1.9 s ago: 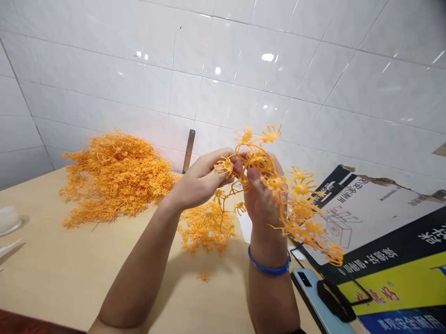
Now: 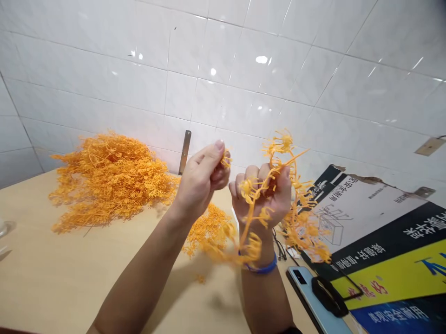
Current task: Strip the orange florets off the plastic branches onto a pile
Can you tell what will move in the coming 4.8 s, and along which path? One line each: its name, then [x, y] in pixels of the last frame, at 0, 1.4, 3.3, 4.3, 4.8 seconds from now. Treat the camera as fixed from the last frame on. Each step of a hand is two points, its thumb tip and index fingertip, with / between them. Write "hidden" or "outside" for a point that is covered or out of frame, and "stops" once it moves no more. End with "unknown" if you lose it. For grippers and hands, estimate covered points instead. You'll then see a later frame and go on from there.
orange plastic branch with florets: [275, 199] [294, 183] [244, 233] [224, 250] [229, 243]
left hand: [224, 134]/[224, 166] [236, 156]/[224, 170] [201, 218]/[203, 213] [217, 241]/[214, 239] [209, 222]/[204, 222]
right hand: [289, 163]/[265, 192] [237, 169]/[222, 181] [247, 218]/[241, 199] [232, 229]/[226, 214] [215, 245]/[212, 221]

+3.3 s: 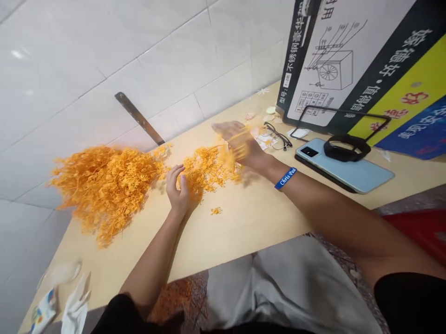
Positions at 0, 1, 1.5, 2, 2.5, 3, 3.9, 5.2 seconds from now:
orange plastic branch with florets: [233, 158] [219, 186] [218, 178] [214, 189] [218, 186] [223, 184] [213, 191] [218, 190]
left hand: [183, 177]/[186, 170] [208, 184]/[207, 184] [189, 176]/[188, 177] [203, 182]/[204, 185] [189, 174]/[193, 187] [194, 178]/[197, 171] [199, 182]/[204, 192] [189, 176]/[196, 174]
right hand: [228, 142]/[211, 130] [217, 164]/[204, 155] [205, 189]/[196, 171] [197, 190]/[206, 191] [199, 192]/[213, 199] [202, 174]/[213, 184] [203, 183]/[207, 187] [198, 200]/[211, 204]

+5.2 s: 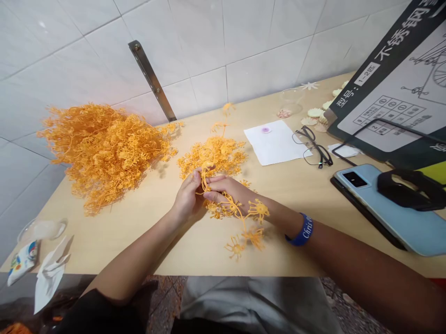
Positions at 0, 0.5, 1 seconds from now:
orange plastic branch with florets: [226, 193] [244, 180] [230, 189]
left hand: [196, 166]/[204, 165] [197, 174]/[197, 161] [205, 176]/[216, 163]
right hand: [201, 200]/[214, 207] [217, 166]/[221, 175] [207, 182]/[207, 179]

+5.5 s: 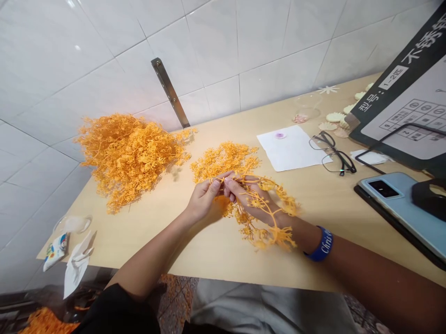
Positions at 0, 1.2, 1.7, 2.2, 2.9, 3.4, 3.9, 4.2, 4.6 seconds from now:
orange plastic branch with florets: [254, 204] [249, 195] [253, 198] [256, 188] [254, 185] [241, 198] [241, 197] [241, 197] [238, 193]
left hand: [222, 181]/[235, 177] [220, 189]/[231, 173] [222, 184]/[219, 178] [210, 178]/[212, 172] [225, 192]/[231, 183] [215, 181]/[225, 196] [207, 168]/[219, 171] [210, 170]/[213, 161] [218, 181]/[233, 183]
right hand: [224, 185]/[224, 192] [212, 201]/[226, 218] [220, 198]/[229, 203] [229, 176]/[227, 180] [230, 172]/[237, 182] [217, 186]/[218, 194] [222, 191]/[230, 205] [227, 178]/[234, 194] [221, 184]/[228, 201]

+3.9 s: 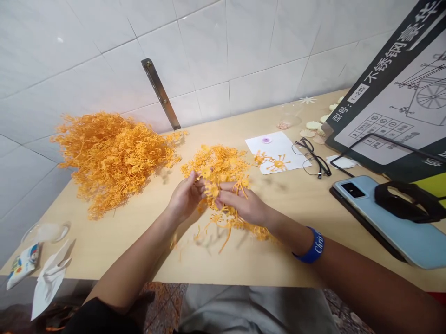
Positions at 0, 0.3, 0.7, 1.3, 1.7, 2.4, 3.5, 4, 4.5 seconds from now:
left hand: [197, 171]/[209, 173] [200, 173]/[203, 163] [208, 183]/[222, 185] [217, 192]/[228, 183] [204, 180]/[221, 182] [202, 178]/[204, 167] [214, 189]/[220, 204] [195, 170]/[202, 172] [198, 175]/[223, 178]
right hand: [211, 194]/[219, 208] [217, 180]/[223, 197] [211, 186]/[217, 203] [213, 183]/[215, 199] [209, 194]/[215, 211] [220, 179]/[222, 199] [214, 182]/[219, 200] [213, 188]/[225, 208] [209, 189]/[219, 208]

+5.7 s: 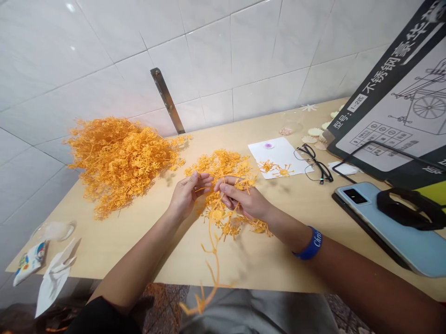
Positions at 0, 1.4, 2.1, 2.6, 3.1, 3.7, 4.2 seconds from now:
orange plastic branch with florets: [229, 204] [223, 201] [221, 204] [225, 204] [228, 204] [232, 196] [230, 190]
left hand: [197, 170]/[207, 176] [220, 189]/[220, 182] [207, 186]/[211, 186] [203, 180]/[220, 176] [209, 183]/[225, 174] [212, 179]/[214, 178] [202, 174]/[215, 179]
right hand: [220, 185]/[216, 193] [212, 195]/[216, 205] [215, 197]/[209, 203] [217, 187]/[223, 197] [215, 193]/[223, 210] [230, 172]/[229, 186] [226, 173]/[223, 178]

